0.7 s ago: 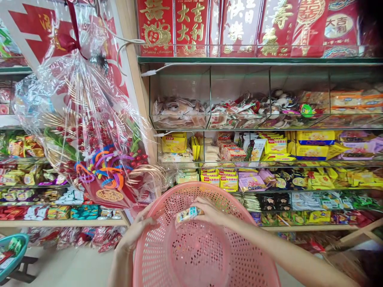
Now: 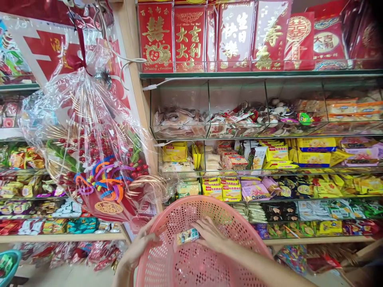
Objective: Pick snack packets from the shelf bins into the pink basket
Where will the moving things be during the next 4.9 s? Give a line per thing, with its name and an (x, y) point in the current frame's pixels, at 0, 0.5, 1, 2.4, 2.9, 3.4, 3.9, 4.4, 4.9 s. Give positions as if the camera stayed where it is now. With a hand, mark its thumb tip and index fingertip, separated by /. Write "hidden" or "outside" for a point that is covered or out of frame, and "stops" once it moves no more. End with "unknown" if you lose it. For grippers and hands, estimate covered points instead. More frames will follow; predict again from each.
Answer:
pink plastic basket: (203, 254) (203, 251) (199, 249) (200, 251) (197, 250) (194, 250) (196, 254) (198, 267) (196, 261)
nougat packet with blue label: (187, 236) (188, 235) (183, 236) (183, 235) (180, 235) (177, 235) (179, 234) (176, 242) hidden
nougat packet with blue label: hidden hidden (176, 167) (177, 167) (173, 167) (177, 167) (202, 171) (187, 223) (174, 238)
left hand: (158, 239)/(165, 215) (156, 239)/(160, 213) (149, 245)/(152, 217) (149, 243)/(151, 216) (147, 246)/(150, 219) (144, 246)/(147, 220) (145, 243)/(147, 218) (146, 250)/(148, 221) (144, 252)/(145, 221)
right hand: (197, 241)/(190, 227) (193, 208)/(189, 196) (196, 175)/(191, 172) (186, 174)/(189, 166) (182, 169)/(187, 164) (185, 168)/(187, 163) (214, 179)/(213, 166) (198, 228)/(194, 216) (185, 238)/(179, 228)

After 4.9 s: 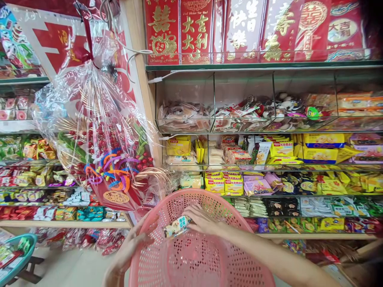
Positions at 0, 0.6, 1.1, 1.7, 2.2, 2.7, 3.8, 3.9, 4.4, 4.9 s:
pink plastic basket: (198, 248) (202, 252) (202, 253) (202, 252) (201, 245) (202, 237) (201, 236) (201, 237) (199, 236) (197, 236)
nougat packet with blue label: hidden hidden hidden (183, 229) (182, 226) (185, 222) (185, 220) (185, 221) (183, 221) (180, 221)
nougat packet with blue label: (177, 226) (180, 225) (180, 227) (187, 245) (185, 244) (190, 238) (190, 235) (190, 236) (187, 236) (185, 235)
left hand: (149, 237)/(150, 211) (154, 235)/(156, 210) (154, 235)/(157, 211) (154, 235)/(156, 209) (152, 234)/(155, 210) (154, 229)/(158, 207) (153, 227)/(157, 206) (153, 227)/(157, 207) (151, 229)/(153, 207) (149, 227)/(152, 207)
right hand: (188, 227)/(182, 218) (189, 232)/(184, 217) (189, 233)/(185, 222) (198, 245)/(193, 233) (193, 251)/(190, 233) (197, 172)/(192, 170) (196, 161)/(193, 159) (192, 162)/(193, 160) (184, 165)/(190, 158) (184, 166)/(188, 160)

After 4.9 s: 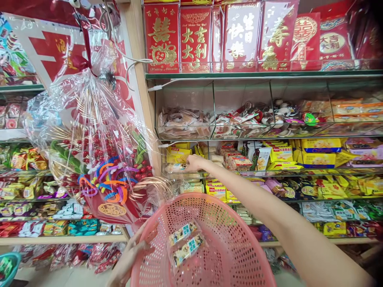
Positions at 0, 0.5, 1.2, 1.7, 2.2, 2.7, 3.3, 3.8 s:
pink plastic basket: (200, 250) (199, 253) (205, 254) (203, 246) (204, 248) (201, 246) (199, 241) (199, 242)
nougat packet with blue label: (178, 167) (194, 166) (183, 231) (182, 232) (183, 232) (181, 237) (178, 234) (180, 233)
right hand: (185, 173)/(188, 167) (205, 172)/(208, 165) (192, 237)/(187, 225) (191, 240)/(185, 219) (191, 181)/(187, 177) (180, 166)/(173, 150) (181, 157)/(172, 151) (184, 163)/(176, 150)

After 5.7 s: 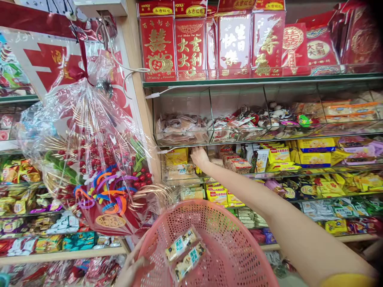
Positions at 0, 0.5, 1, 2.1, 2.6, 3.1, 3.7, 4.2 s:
pink plastic basket: (202, 255) (201, 249) (202, 251) (197, 259) (195, 251) (197, 253) (199, 254) (198, 259)
left hand: (149, 257)/(150, 230) (150, 256)/(150, 227) (148, 256)/(151, 231) (142, 262)/(144, 234) (141, 264)/(143, 237) stops

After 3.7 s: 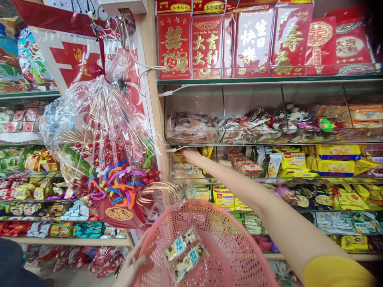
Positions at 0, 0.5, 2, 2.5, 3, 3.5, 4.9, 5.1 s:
pink plastic basket: (203, 254) (203, 259) (202, 264) (201, 265) (200, 266) (201, 268) (197, 257) (197, 257)
nougat packet with blue label: (188, 262) (189, 263) (186, 266) (185, 266) stops
nougat packet with blue label: (181, 245) (181, 245) (178, 248) (177, 247) (175, 247) stops
yellow snack packet: (180, 157) (188, 159) (203, 161) (204, 162) (204, 163) (206, 163) (199, 153) (199, 153)
left hand: (146, 259)/(150, 232) (149, 259)/(150, 230) (147, 262)/(148, 231) (145, 263)/(146, 232) (143, 261)/(145, 232) (143, 264)/(146, 233) (143, 262)/(143, 234) (143, 263)/(143, 235)
right hand: (185, 157)/(179, 151) (193, 162)/(192, 156) (207, 158)/(206, 152) (207, 161)/(207, 157) (205, 164)/(201, 153) (208, 161)/(206, 151) (188, 152)/(191, 148) (191, 155)/(195, 153)

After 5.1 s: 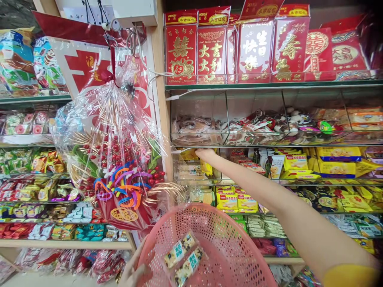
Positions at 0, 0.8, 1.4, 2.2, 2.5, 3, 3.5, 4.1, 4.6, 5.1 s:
pink plastic basket: (203, 257) (205, 260) (205, 259) (206, 260) (206, 259) (207, 264) (209, 269) (214, 274) (231, 284) (231, 286)
nougat packet with blue label: (189, 267) (189, 268) (188, 268) (190, 266) (190, 266) (192, 266) (194, 269) (197, 269) (215, 265) (213, 265)
nougat packet with blue label: (180, 250) (180, 251) (180, 250) (180, 250) (181, 249) (182, 249) (184, 251) (188, 251) (204, 247) (201, 249)
pale yellow bar in clear wrapper: hidden (187, 170) (187, 170) (187, 170) (187, 170) (194, 171) (197, 174) (230, 181) (257, 205) (245, 238)
left hand: (151, 263)/(148, 236) (148, 267)/(147, 236) (149, 265)/(148, 236) (149, 264)/(150, 239) (149, 264)/(149, 240) (151, 264)/(149, 238) (152, 268)/(154, 240) (157, 267)/(156, 237) (175, 260)/(173, 233) (176, 259)/(174, 232)
right hand: (195, 157)/(198, 155) (204, 170)/(201, 164) (201, 160)/(200, 161) (188, 169)/(185, 165) (190, 177)/(192, 172) (196, 178)/(203, 176) (194, 176)/(201, 175) (230, 187)/(232, 176) (259, 214)/(255, 201) (256, 243)/(249, 228)

